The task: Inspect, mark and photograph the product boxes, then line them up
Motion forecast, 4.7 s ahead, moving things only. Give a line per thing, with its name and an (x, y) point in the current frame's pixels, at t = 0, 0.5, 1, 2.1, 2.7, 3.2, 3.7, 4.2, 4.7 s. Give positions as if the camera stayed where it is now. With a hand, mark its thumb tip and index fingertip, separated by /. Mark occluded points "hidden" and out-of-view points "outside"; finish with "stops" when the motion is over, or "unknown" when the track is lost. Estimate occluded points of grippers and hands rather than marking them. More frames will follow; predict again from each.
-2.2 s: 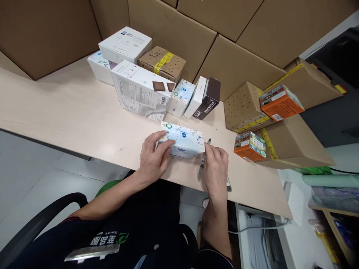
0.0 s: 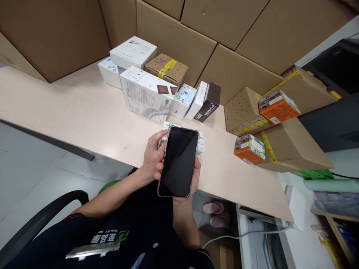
blue and white floral tissue pack: hidden (184, 138) hidden (182, 139) (204, 126) (234, 137) stops
smartphone in clear case: (178, 162) (178, 162) (179, 160) (213, 161) (214, 171) stops
dark brown product box: (209, 103) (209, 103) (209, 103) (209, 103) (209, 103) (209, 103) (210, 100) (226, 102) (179, 141)
right hand: (192, 155)/(160, 156) (194, 154)/(164, 151) (194, 152)/(166, 147) (203, 160)/(213, 148) (208, 144)/(221, 126) (234, 143)/(253, 137) (210, 99)/(220, 99) (246, 110)/(246, 105) (208, 145)/(208, 134)

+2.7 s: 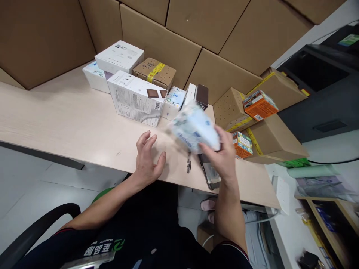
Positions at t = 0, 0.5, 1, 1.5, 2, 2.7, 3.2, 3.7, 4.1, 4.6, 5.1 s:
blue and white floral tissue pack: (194, 129) (223, 136) stops
dark brown product box: (202, 97) (202, 97) (198, 102) (211, 104) (171, 146) (166, 146) (153, 131) (169, 136) (170, 141) (175, 146) (168, 132)
left hand: (163, 153)/(158, 136) (164, 154)/(163, 138) (165, 154)/(165, 139) (165, 153)/(165, 139) (137, 143)/(137, 129) (137, 140)/(146, 132) (136, 143)/(140, 129) (144, 150)/(145, 131) (157, 153)/(143, 130) (162, 158)/(156, 137) (161, 151)/(146, 131)
right hand: (200, 144)/(211, 126) (224, 142)/(240, 135) (199, 101)/(209, 100) (232, 109)/(232, 106) (200, 146)/(199, 135) (183, 159)/(189, 136) (178, 153)/(181, 135) (185, 150)/(179, 148) (196, 147)/(182, 144) unknown

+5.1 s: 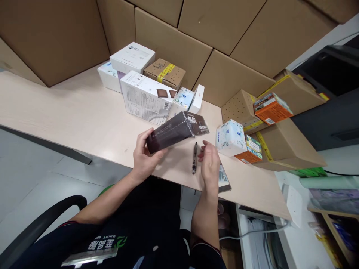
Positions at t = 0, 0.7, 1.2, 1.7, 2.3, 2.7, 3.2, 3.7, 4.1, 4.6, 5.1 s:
black and clear pen: (195, 158) (222, 190) (216, 175) (212, 172) (236, 171) (203, 164) (194, 162) stops
smartphone in clear case: (223, 177) (223, 177) (223, 177) (223, 177) (223, 177) (223, 177) (213, 158) (213, 164) (240, 181) (186, 169) (187, 166)
dark brown product box: (177, 131) (187, 142) (192, 147) (192, 147) (193, 145) (192, 139) stops
left hand: (168, 150)/(154, 129) (178, 154)/(167, 134) (183, 158)/(172, 132) (182, 157)/(173, 132) (180, 154)/(172, 130) (174, 149)/(170, 127) (173, 148)/(169, 126) (172, 147)/(170, 126) (174, 147)/(170, 125) (167, 146)/(171, 128) (171, 145)/(170, 125)
right hand: (208, 145)/(199, 141) (217, 196)/(216, 188) (196, 160)/(200, 154) (190, 156)/(189, 151) (220, 160)/(212, 161) (197, 167)/(200, 168) (202, 161)/(212, 160) (209, 168)/(219, 160) (250, 186)/(223, 162) (201, 158)/(166, 157) (204, 155)/(175, 151)

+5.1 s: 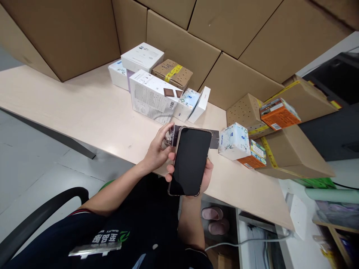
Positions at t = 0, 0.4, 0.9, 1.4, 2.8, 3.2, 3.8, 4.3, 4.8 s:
smartphone in clear case: (190, 161) (191, 160) (191, 160) (221, 171) (209, 169) stops
dark brown product box: (194, 137) (195, 138) (195, 138) (194, 138) (241, 96) (238, 100) (234, 105) (230, 110) (230, 110)
white power bank box: (200, 105) (200, 105) (200, 105) (200, 105) (200, 105) (200, 105) (227, 96) (178, 134) (179, 133)
left hand: (174, 144)/(174, 123) (175, 146)/(174, 124) (175, 147)/(174, 124) (178, 146)/(174, 124) (177, 150)/(183, 136) (176, 149)/(183, 138) (174, 147)/(179, 135) (150, 131)/(151, 119) (153, 129)/(151, 127)
right hand: (206, 155)/(178, 149) (206, 153)/(178, 148) (207, 154)/(179, 146) (228, 172)/(215, 154) (245, 106)/(248, 105) unknown

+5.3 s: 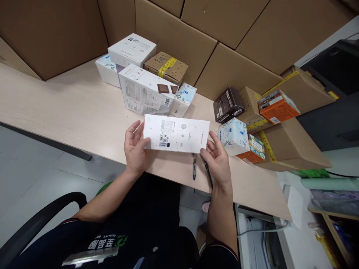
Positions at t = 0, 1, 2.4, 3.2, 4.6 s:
black and clear pen: (195, 165) (195, 165) (228, 155) (209, 150) (211, 156)
white power bank box: (176, 134) (173, 136) (177, 139) (177, 145) (173, 138)
left hand: (149, 138)/(139, 123) (154, 135)/(139, 117) (158, 141)/(150, 126) (167, 143)/(160, 126) (158, 137)/(147, 120)
right hand: (201, 149)/(209, 130) (193, 147)/(198, 136) (220, 153)/(219, 159) (200, 141)/(199, 143) (205, 149)/(206, 143)

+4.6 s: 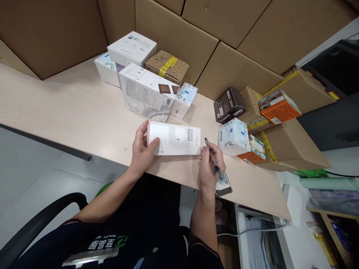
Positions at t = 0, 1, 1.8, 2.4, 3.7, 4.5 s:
black and clear pen: (213, 158) (187, 157) stops
smartphone in clear case: (223, 182) (213, 164) (212, 166) (179, 152) (182, 151) (212, 167)
right hand: (207, 149)/(207, 144) (204, 165)/(219, 155) (227, 162)/(204, 150) (192, 143)/(163, 140) (195, 141)/(171, 138) (207, 169)/(215, 158)

